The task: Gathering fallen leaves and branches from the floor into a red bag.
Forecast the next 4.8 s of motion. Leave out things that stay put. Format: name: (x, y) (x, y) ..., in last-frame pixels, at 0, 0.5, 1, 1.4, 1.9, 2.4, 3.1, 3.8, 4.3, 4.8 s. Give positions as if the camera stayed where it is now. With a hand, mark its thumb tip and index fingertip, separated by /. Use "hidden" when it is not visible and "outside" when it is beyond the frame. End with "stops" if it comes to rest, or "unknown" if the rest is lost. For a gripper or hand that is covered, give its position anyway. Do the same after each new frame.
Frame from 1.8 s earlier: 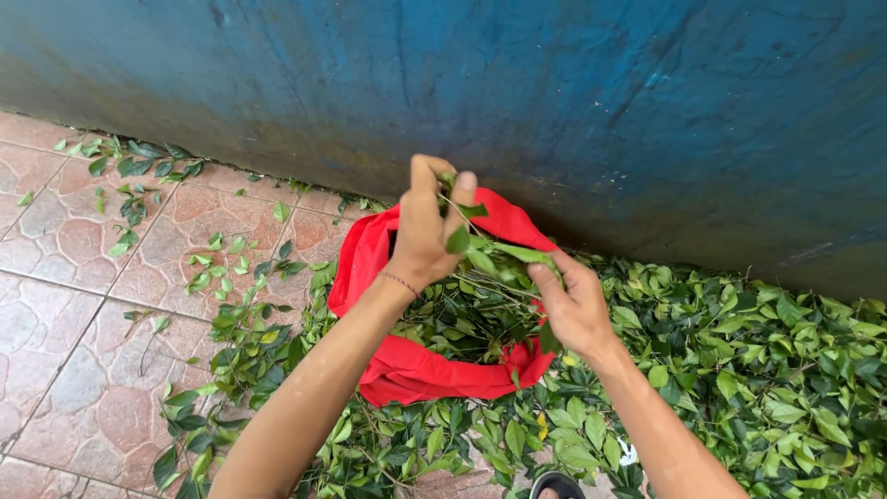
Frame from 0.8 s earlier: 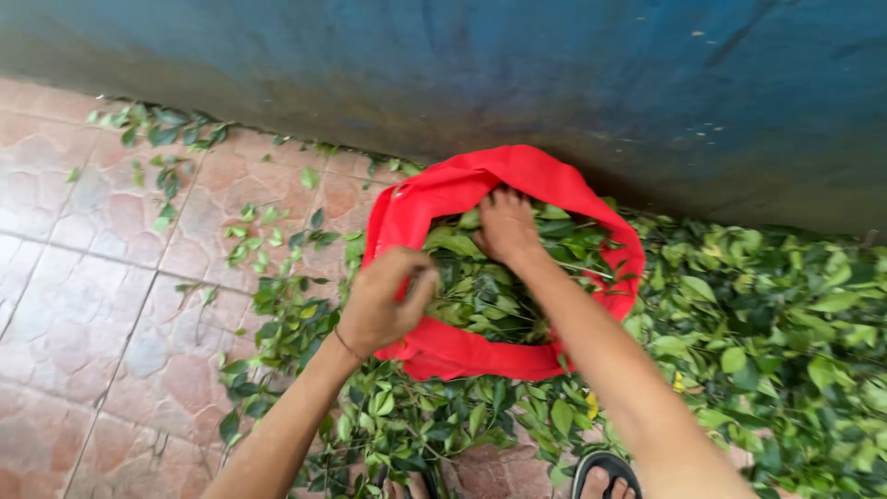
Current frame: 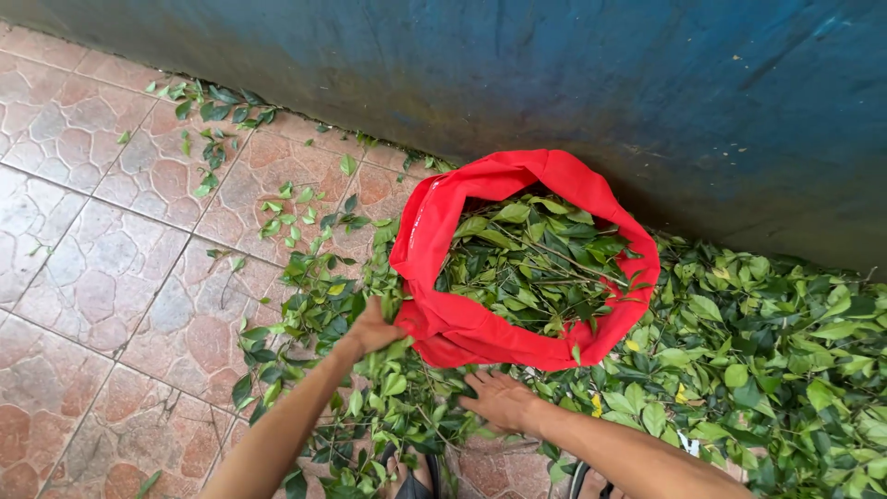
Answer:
thin twig with few leaves: hidden hidden (501, 373) (562, 308) (587, 306) hidden hidden hidden hidden hidden
large bunch of leafy branches: hidden hidden hidden hidden hidden hidden (449, 409) (501, 402) (589, 313) (656, 214)
left hand: (407, 327)/(374, 297) (373, 353)/(353, 326) (490, 387)/(487, 385) (559, 341)/(546, 332) (583, 330)/(586, 342) (497, 316)/(493, 289) (423, 441)/(428, 370) (451, 407)/(457, 375) (542, 333)/(544, 308) (603, 232)/(609, 191)
right hand: (488, 423)/(460, 401) (492, 462)/(473, 436) (530, 363)/(529, 358) (572, 285)/(572, 297) (598, 295)/(601, 267) (553, 285)/(552, 261) (468, 378)/(458, 366) (541, 407)/(525, 376) (669, 311)/(648, 285) (776, 251)/(794, 207)

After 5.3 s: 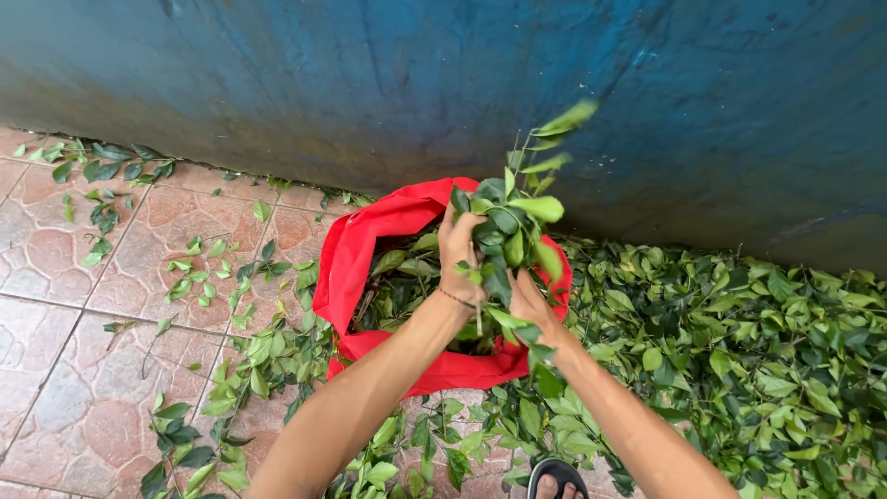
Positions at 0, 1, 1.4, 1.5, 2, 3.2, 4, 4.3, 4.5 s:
large bunch of leafy branches: (510, 236) (537, 249) (450, 271) (438, 272) (450, 268) hidden hidden hidden hidden
left hand: (475, 211)/(475, 197) (436, 260)/(428, 233) (358, 259)/(367, 236) (356, 260)/(367, 236) (361, 262)/(375, 231) (294, 362)/(301, 323) (325, 451)/(341, 398) (300, 429)/(319, 410) (315, 428)/(319, 411)
right hand: (506, 280)/(511, 266) (552, 275)/(555, 249) (451, 314)/(436, 288) (430, 317)/(408, 291) (397, 275)/(398, 270) (459, 387)/(434, 371) (451, 415)/(426, 395) (462, 406)/(449, 395) (472, 409)/(455, 392)

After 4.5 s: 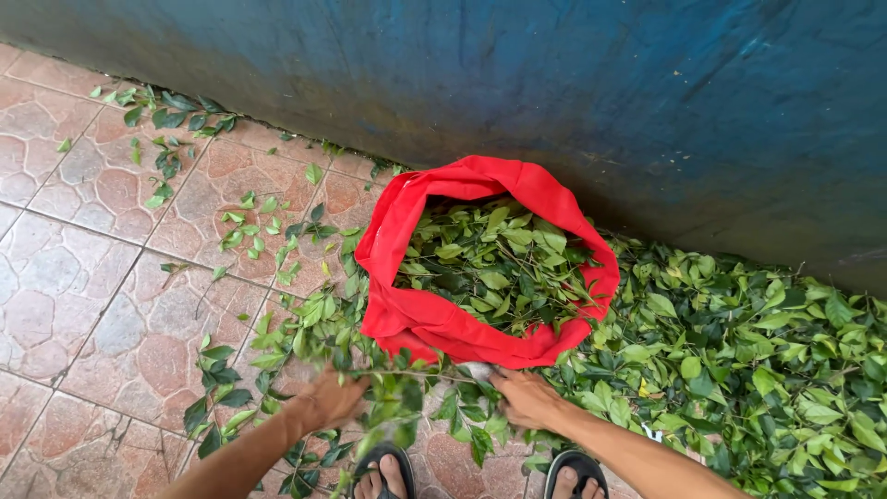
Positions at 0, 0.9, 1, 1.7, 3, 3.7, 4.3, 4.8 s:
red fabric bag: (485, 263) (485, 263) (485, 263) (485, 263) (501, 241) (503, 276) stops
bunch of long leafy stems: (402, 385) (584, 268) (594, 242) (631, 187) (483, 229) hidden hidden hidden
bunch of leafy sprigs: hidden hidden hidden (316, 320) (316, 320) (316, 320) (292, 333) (217, 387)
left hand: (356, 399)/(359, 383) (587, 292)/(588, 242) (599, 254)/(611, 220) (609, 231)/(606, 158) (425, 267)/(445, 209) (289, 498)/(317, 436) (286, 368)/(276, 356) (254, 408)/(217, 415)
right hand: (511, 396)/(493, 378) (613, 260)/(586, 237) (627, 233)/(592, 214) (626, 172)/(617, 147) (441, 201)/(452, 192) (509, 259)/(514, 246) (505, 301)/(502, 295) (513, 303)/(511, 299)

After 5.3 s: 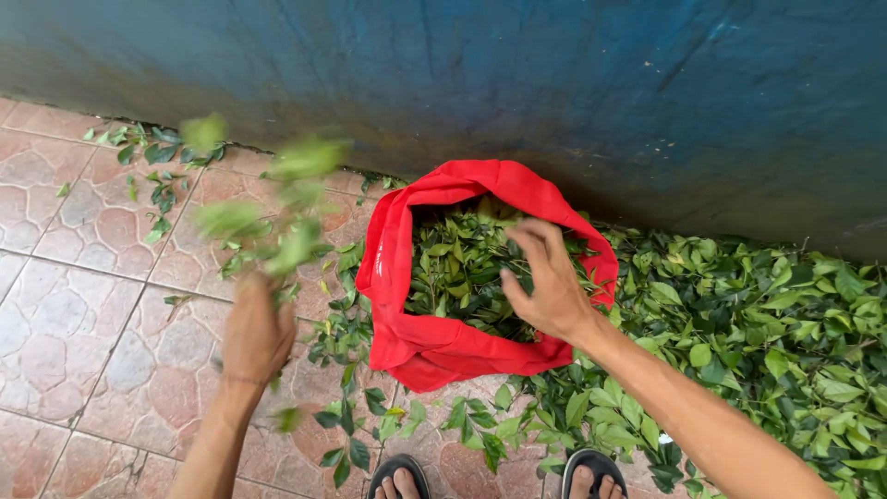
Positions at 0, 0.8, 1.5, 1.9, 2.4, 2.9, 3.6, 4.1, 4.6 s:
red fabric bag: (482, 272) (482, 272) (482, 272) (482, 272) (482, 272) (482, 272) (485, 288) (455, 293) (497, 295)
bunch of leafy sprigs: (277, 236) (523, 152) (556, 193) (514, 209) (473, 271) hidden hidden hidden hidden
left hand: (286, 306)/(275, 284) (523, 144)/(516, 127) (556, 209)/(528, 185) (501, 235)/(488, 196) (429, 265)/(422, 257) (417, 256)/(415, 244) (401, 250)/(410, 209) (515, 386)/(525, 377) (578, 335)/(616, 307)
right hand: (504, 276)/(507, 239) (528, 229)/(564, 154) (566, 198)/(564, 186) (531, 225)/(532, 195) (514, 297)/(509, 274) (535, 276)/(541, 252) (458, 313)/(455, 278) (684, 383)/(681, 367) (593, 341)/(620, 313)

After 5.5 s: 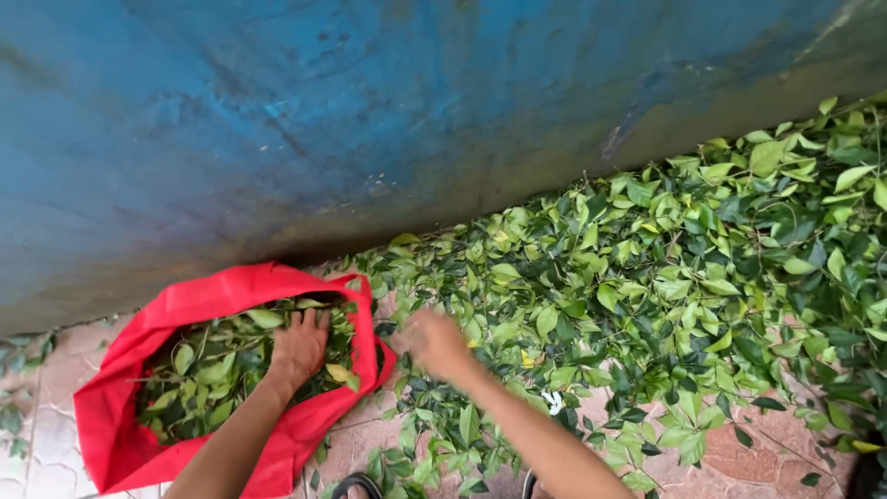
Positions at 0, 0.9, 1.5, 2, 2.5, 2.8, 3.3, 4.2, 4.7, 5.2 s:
red fabric bag: (233, 377) (233, 377) (233, 377) (236, 378) (239, 375) (244, 377) (247, 371) (256, 366) (255, 373) (254, 374)
handful of light green leaves: hidden (507, 278) (471, 257) (261, 388) hidden hidden hidden hidden hidden hidden
small pinch of green leaves: hidden hidden hidden hidden (449, 266) (457, 290) hidden hidden hidden hidden
dark green leafy sprig: hidden hidden hidden hidden hidden hidden (422, 260) (438, 243) (445, 193) (344, 382)
left hand: (321, 343)/(324, 314) (357, 366)/(368, 333) (416, 405)/(446, 361) (363, 453)/(364, 433) (378, 443)/(381, 431) (398, 443)/(389, 432) (397, 445)/(386, 437) (396, 448)/(387, 433) (388, 443)/(388, 436) (382, 468)/(390, 448)
right hand: (414, 337)/(410, 323) (499, 306)/(499, 279) (479, 258)/(487, 234) (310, 405)/(296, 388) (441, 311)/(440, 282) (481, 288)/(468, 272) (424, 287)/(418, 274) (450, 264)/(451, 239) (443, 215)/(442, 216) (370, 402)/(357, 391)

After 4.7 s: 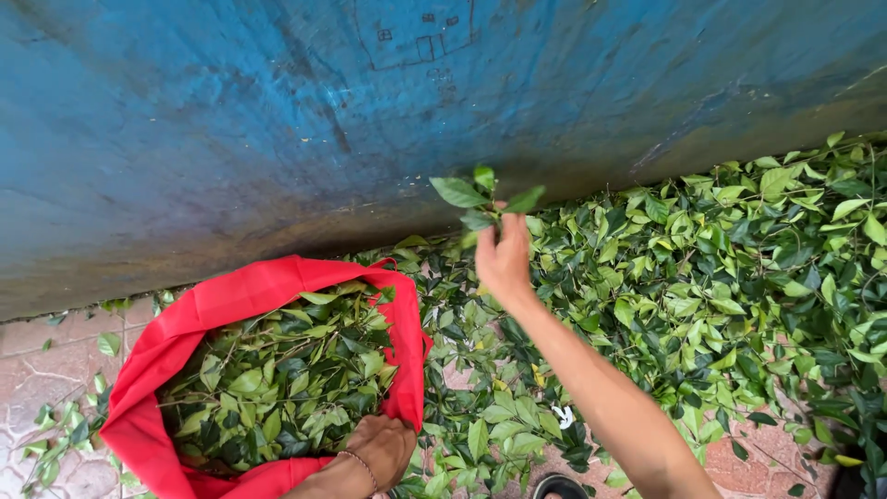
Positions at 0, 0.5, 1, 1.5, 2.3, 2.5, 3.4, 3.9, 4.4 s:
red fabric bag: (266, 385) (262, 385) (279, 403) stops
dark green leafy sprig: (482, 201) (352, 391) hidden hidden hidden hidden hidden hidden hidden
pale green leafy sprig: hidden hidden (512, 297) (544, 251) (541, 274) (541, 275) (525, 273) (486, 290) hidden
left hand: (399, 457)/(398, 450) (390, 483)/(398, 461) (393, 373)/(397, 342) (366, 333)/(385, 295) (371, 348)/(376, 312) (371, 346)/(376, 313) (370, 347)/(376, 316) (374, 340)/(377, 314) (370, 310)/(374, 304)
right hand: (481, 225)/(478, 226) (380, 412)/(365, 400) (514, 337)/(504, 318) (564, 260)/(558, 261) (561, 264)/(567, 251) (561, 265)/(566, 253) (543, 266)/(541, 263) (507, 278)/(496, 278) (438, 361)/(438, 342)

